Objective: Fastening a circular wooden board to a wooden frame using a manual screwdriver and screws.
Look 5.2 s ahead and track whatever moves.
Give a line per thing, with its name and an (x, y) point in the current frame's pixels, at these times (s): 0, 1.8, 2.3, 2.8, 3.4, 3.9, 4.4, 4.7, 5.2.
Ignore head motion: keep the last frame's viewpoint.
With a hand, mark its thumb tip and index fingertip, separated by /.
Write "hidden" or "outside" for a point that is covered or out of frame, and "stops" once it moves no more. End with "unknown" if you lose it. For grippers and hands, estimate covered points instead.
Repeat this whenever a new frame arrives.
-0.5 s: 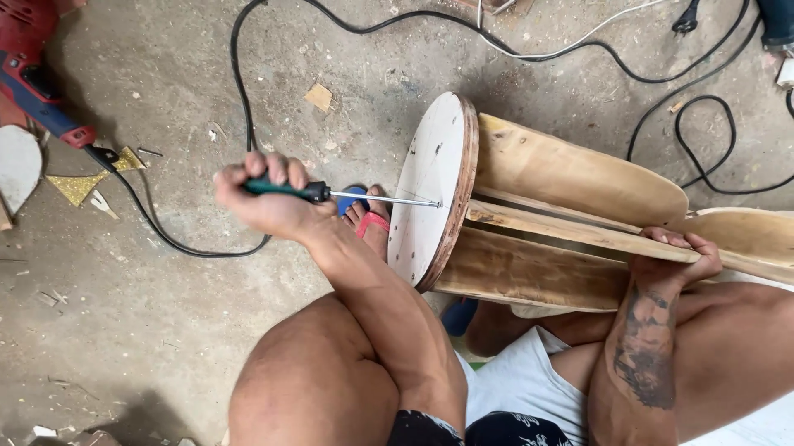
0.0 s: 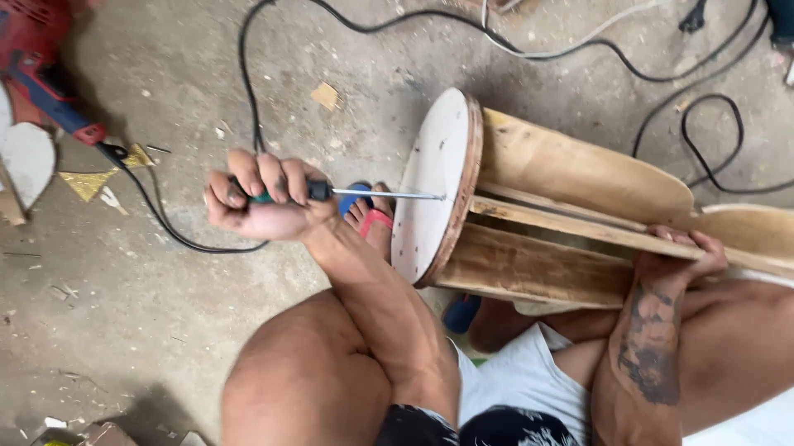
green-handled screwdriver: (318, 190) (326, 169) (323, 184) (323, 169) (319, 177) (324, 168) (322, 173) (325, 173) (322, 178)
left hand: (208, 188)/(237, 200) (217, 134)/(244, 117) (233, 157)/(236, 128) (229, 138)/(216, 97) (220, 148)/(231, 115) (225, 131)/(248, 123) (232, 145)/(256, 154) (196, 141)/(240, 137) (206, 147)/(239, 143)
right hand: (701, 238)/(701, 251) (694, 231)/(698, 240) (690, 228)/(696, 237) (689, 226)/(690, 240) (684, 224)/(683, 234) stops

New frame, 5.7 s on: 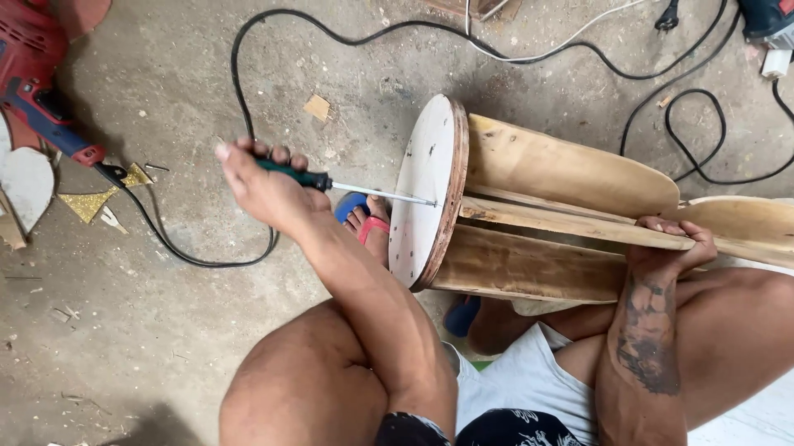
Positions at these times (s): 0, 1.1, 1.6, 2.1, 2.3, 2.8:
green-handled screwdriver: (323, 182) (326, 179) (321, 194) (322, 199) (317, 206) (331, 200)
left hand: (220, 146)/(246, 137) (191, 171)/(236, 150) (197, 175)/(237, 169) (198, 181)/(240, 175) (195, 208)/(238, 222) (218, 178)/(256, 177)

